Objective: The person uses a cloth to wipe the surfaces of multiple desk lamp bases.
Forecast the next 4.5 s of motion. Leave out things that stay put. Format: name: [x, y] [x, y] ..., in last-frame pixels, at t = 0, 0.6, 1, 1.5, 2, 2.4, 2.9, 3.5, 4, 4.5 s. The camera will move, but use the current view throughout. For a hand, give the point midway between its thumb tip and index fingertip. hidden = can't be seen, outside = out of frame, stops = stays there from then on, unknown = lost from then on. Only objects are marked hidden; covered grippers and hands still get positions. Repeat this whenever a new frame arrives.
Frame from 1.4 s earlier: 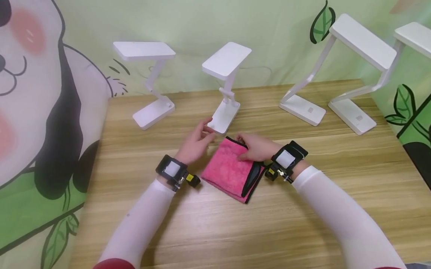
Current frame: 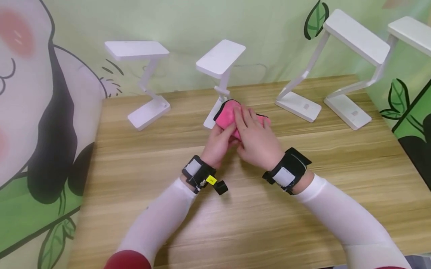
pink cloth with black trim: [236, 118] [234, 116] [247, 117] [257, 113] [260, 114] [245, 108] [172, 103] [173, 132] [168, 121] [173, 136]
white folding desk lamp: [145, 79] [145, 79] [145, 79] [145, 79] [145, 83] [153, 88] stops
left hand: [233, 120] [228, 120] [155, 107] [146, 93] [151, 94] [164, 99] stops
right hand: [234, 126] [240, 116] [249, 114] [258, 106] [261, 106] [244, 100] [183, 107] [169, 138] [163, 126] [170, 139]

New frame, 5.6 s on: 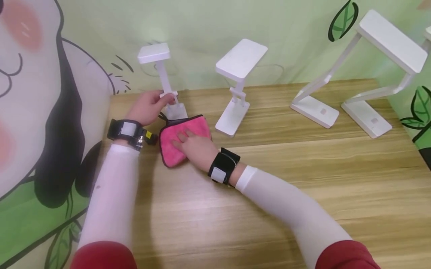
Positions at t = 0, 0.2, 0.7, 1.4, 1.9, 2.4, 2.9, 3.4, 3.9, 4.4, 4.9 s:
pink cloth with black trim: [182, 137] [178, 128] [179, 127] [177, 120] [181, 134] [177, 119] [183, 140] [176, 118] [181, 136] [177, 119] [183, 136]
right hand: [178, 143] [174, 134] [175, 134] [170, 124] [177, 138] [170, 124] [178, 144] [169, 122] [176, 140] [169, 124] [177, 140]

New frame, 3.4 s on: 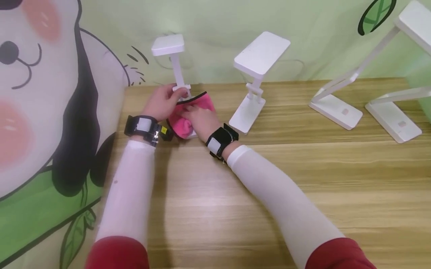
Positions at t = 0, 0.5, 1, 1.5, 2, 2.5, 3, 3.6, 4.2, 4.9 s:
pink cloth with black trim: [189, 113] [193, 132] [190, 114] [195, 131] [190, 115] [194, 128] [189, 116] [194, 139] [200, 144] [205, 152]
white folding desk lamp: [180, 81] [180, 82] [180, 82] [180, 82] [180, 82] [180, 82] [180, 82] [180, 83] [172, 82] [153, 77]
left hand: [186, 95] [187, 95] [186, 95] [188, 94] [187, 94] [187, 94] [186, 94] [186, 93] [178, 90] [161, 84]
right hand: [182, 117] [188, 135] [182, 118] [189, 135] [182, 121] [189, 133] [182, 121] [189, 142] [199, 138] [204, 144]

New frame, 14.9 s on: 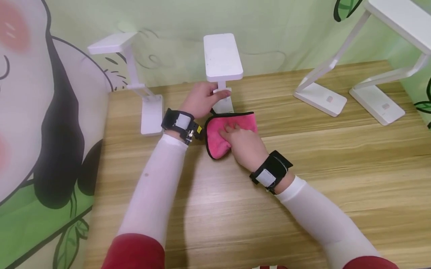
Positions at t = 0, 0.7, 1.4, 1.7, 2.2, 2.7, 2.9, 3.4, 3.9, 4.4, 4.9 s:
pink cloth with black trim: [228, 132] [225, 121] [224, 115] [225, 118] [225, 124] [226, 125] [229, 131] [224, 116] [228, 131] [226, 118] [227, 127]
right hand: [221, 134] [217, 123] [216, 118] [218, 123] [217, 126] [220, 129] [221, 133] [217, 118] [221, 134] [218, 121] [221, 128]

